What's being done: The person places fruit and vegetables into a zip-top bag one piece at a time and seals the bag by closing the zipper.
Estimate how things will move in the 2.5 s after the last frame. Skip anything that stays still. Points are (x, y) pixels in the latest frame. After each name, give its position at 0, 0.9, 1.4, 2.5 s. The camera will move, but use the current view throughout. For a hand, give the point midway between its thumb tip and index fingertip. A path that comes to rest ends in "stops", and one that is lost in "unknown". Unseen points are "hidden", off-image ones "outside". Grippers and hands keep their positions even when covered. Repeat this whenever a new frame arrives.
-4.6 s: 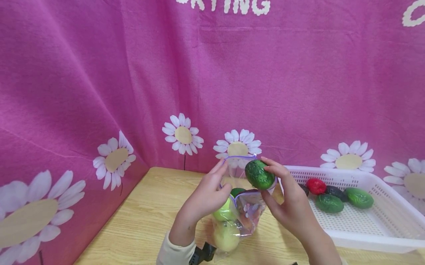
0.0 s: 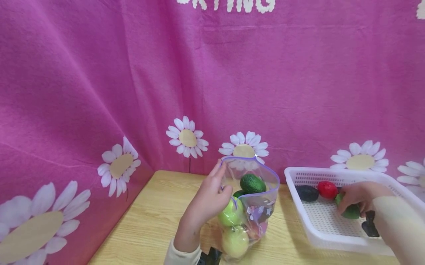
green avocado: hidden (321, 170) (285, 164) (248, 190)

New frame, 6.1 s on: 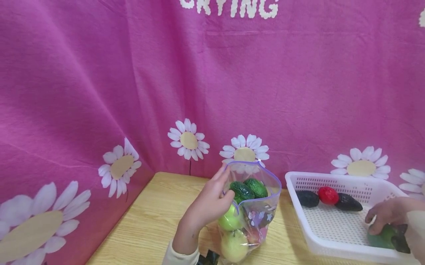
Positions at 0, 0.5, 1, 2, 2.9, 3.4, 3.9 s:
green avocado: (383, 236) (384, 228) (351, 217) (245, 181) (248, 210) stops

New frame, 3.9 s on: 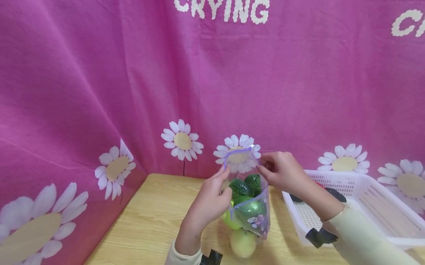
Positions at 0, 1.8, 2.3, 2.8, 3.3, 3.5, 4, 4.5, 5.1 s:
red fruit: (319, 185) (315, 190) (319, 196) (322, 203) (319, 177) (318, 158) (281, 151) (267, 188) (267, 188)
left hand: (230, 173) (217, 170) (216, 169) (222, 169) (223, 170) stops
right hand: (262, 167) (307, 188) unknown

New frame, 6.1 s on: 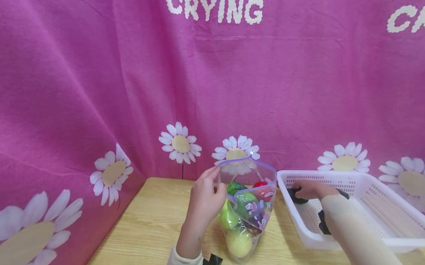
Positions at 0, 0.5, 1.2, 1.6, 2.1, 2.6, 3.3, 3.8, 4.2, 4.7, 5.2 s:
black avocado: (297, 195) (298, 198) (297, 199) (298, 201) (304, 195) (296, 166) (272, 152) (256, 169) (255, 175) (245, 179) (249, 179)
right hand: (294, 192) (295, 195) (292, 201) (291, 202) (297, 194) (289, 166) (267, 153) (250, 168) (249, 173) (252, 171) (262, 185)

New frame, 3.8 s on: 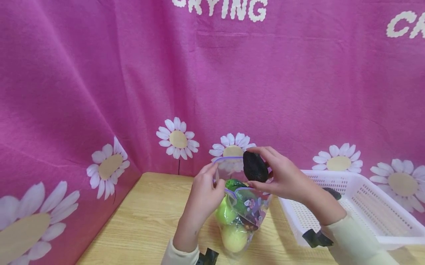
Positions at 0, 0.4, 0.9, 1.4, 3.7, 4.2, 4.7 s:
black avocado: (255, 167) (254, 172) (245, 176) (249, 178) stops
black avocado: (331, 194) (331, 194) (331, 194) (331, 194) hidden hidden (316, 178)
right hand: (249, 166) (248, 171) (252, 168) (261, 183) unknown

